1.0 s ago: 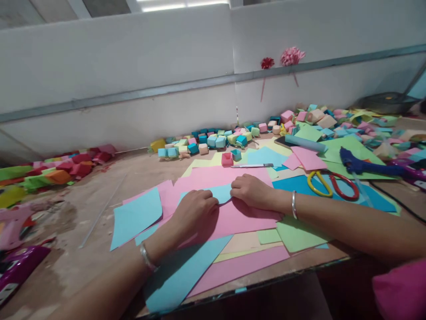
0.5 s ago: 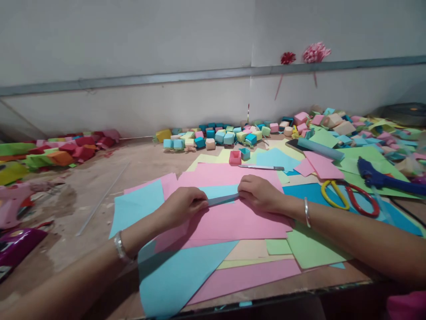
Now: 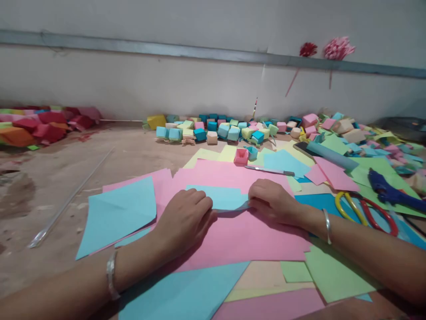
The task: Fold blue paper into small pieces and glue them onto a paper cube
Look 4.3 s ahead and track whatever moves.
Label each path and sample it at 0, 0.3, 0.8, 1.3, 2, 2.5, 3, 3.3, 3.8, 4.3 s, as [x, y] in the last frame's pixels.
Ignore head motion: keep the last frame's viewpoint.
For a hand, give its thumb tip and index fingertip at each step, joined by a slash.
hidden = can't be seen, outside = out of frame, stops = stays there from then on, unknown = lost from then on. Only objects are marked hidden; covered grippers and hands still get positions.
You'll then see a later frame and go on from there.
folded light blue paper strip: [228, 202] [228, 204] [228, 207] [234, 208] [229, 202] [231, 200] [228, 198] [229, 197] [229, 198] [229, 208]
left hand: [212, 211]/[204, 219] [212, 214]/[207, 220] [214, 220]/[211, 225] [212, 222]/[226, 226] [215, 208]/[210, 211] [214, 204]/[214, 207] [212, 200]/[215, 195] [212, 198]/[215, 200] [211, 199]/[213, 202] [213, 206]/[215, 209]
right hand: [251, 201]/[253, 205] [252, 206]/[258, 211] [248, 213]/[257, 213] [251, 218]/[254, 212] [252, 206]/[254, 208] [252, 207]/[255, 207] [251, 196]/[251, 200] [253, 192]/[250, 184] [256, 190]/[252, 194] [255, 199]/[252, 203]

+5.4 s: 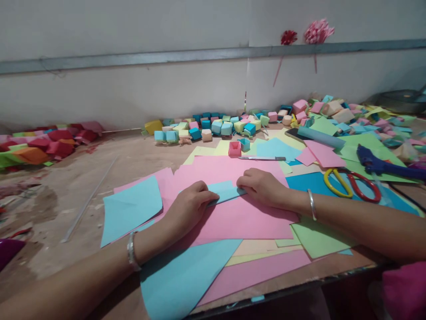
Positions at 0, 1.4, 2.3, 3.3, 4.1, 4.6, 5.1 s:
folded light blue paper strip: [225, 194] [224, 194] [225, 188] [223, 188] [224, 187] [230, 192] [210, 167]
left hand: [212, 197]/[219, 200] [213, 209]/[211, 215] [209, 199]/[212, 196] [207, 181]/[207, 177] [221, 172]/[219, 179] [231, 187]/[221, 193] [222, 168]/[227, 167]
right hand: [246, 184]/[241, 190] [255, 209]/[255, 211] [251, 189]/[249, 194] [247, 177]/[240, 171] [244, 190]/[227, 187] [247, 174]/[238, 168] [240, 190]/[237, 191]

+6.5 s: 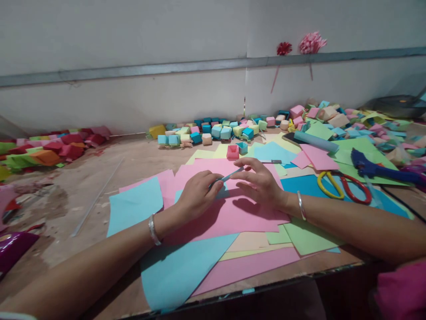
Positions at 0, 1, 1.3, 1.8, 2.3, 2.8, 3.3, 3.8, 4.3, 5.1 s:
folded light blue paper strip: [226, 178] [225, 178] [225, 179] [225, 177] [224, 184] [224, 183] [223, 185] [224, 185] [220, 185] [220, 187]
left hand: [221, 182]/[224, 183] [215, 179]/[222, 175] [214, 179]/[221, 172] [211, 180]/[215, 179] [217, 192]/[215, 194] [211, 198]/[207, 193] [205, 194]/[205, 200] [204, 193]/[204, 201] [204, 190]/[199, 199] [205, 194]/[200, 201]
right hand: [240, 181]/[232, 179] [238, 180]/[237, 185] [236, 183]/[237, 183] [238, 185]/[234, 183] [237, 189]/[237, 190] [239, 186]/[242, 192] [237, 189]/[240, 192] [236, 190]/[240, 193] [237, 187]/[241, 190] [238, 187]/[242, 191]

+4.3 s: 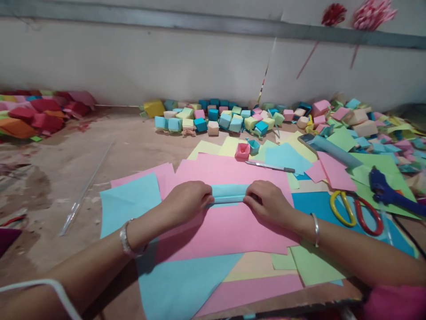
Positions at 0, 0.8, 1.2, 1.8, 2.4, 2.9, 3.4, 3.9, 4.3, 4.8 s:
left hand: [210, 197]/[203, 207] [210, 199]/[203, 206] [209, 200]/[202, 207] [209, 199]/[203, 204] [208, 198]/[201, 205] [207, 198]/[200, 205] [208, 197]/[201, 204] [206, 200]/[202, 204] [205, 201]/[198, 203] [220, 215]/[230, 202]
right hand: [246, 197]/[250, 201] [246, 196]/[250, 202] [246, 196]/[250, 202] [253, 193]/[250, 200] [255, 206]/[257, 215] [256, 207]/[248, 203] [253, 205]/[250, 207] [246, 207]/[234, 200] stops

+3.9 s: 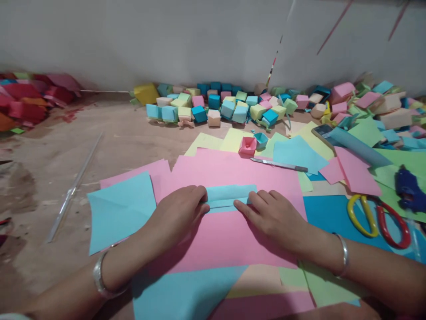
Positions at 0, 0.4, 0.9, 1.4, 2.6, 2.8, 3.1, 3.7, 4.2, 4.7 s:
folded light blue paper strip: [225, 196] [224, 197] [225, 193] [221, 198] [219, 198] [219, 189] [223, 190] [229, 193] [227, 199] [235, 207]
flat light blue paper rectangle: [214, 211] [214, 211] [214, 211] [214, 211] [214, 211] [214, 211] [214, 211] [216, 205] [205, 188] [205, 188]
left hand: [206, 203]/[201, 208] [204, 205]/[197, 208] [221, 221]/[232, 205] [210, 234]/[211, 219] [197, 219]/[195, 224] [194, 211]/[196, 217] [207, 202]/[204, 200] [204, 196]/[218, 194] [222, 194]/[220, 192] [223, 203]/[228, 208]
right hand: [251, 212]/[237, 203] [253, 212]/[238, 204] [250, 211]/[237, 203] [250, 213]/[236, 205] [262, 198]/[255, 194] [255, 191]/[251, 173] [255, 193]/[247, 188] [253, 196]/[244, 185] [253, 208]/[245, 199] [257, 208]/[252, 217]

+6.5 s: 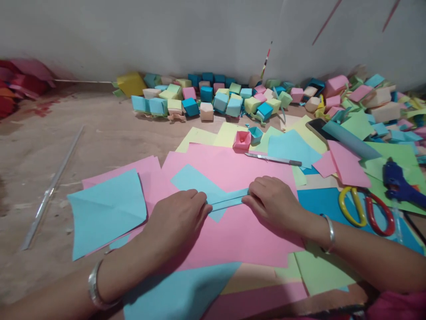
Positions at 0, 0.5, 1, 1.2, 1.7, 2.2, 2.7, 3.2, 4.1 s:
folded light blue paper strip: [225, 201] [224, 200] [227, 200] [227, 200] [225, 200] [226, 200] [226, 201] [214, 206] [228, 201]
left hand: [208, 206]/[198, 216] [206, 208]/[195, 215] [198, 211]/[204, 214] [203, 215]/[216, 211] [203, 217]/[219, 211] [204, 217]/[220, 211] [204, 219]/[219, 213] [176, 234]/[184, 239] [213, 209]/[205, 195]
right hand: [245, 196]/[255, 202] [245, 196]/[257, 201] [245, 197]/[260, 200] [246, 198]/[252, 204] [246, 215]/[242, 215] [256, 209]/[247, 203] [248, 219]/[240, 214] [249, 218]/[237, 214] [252, 202]/[244, 205]

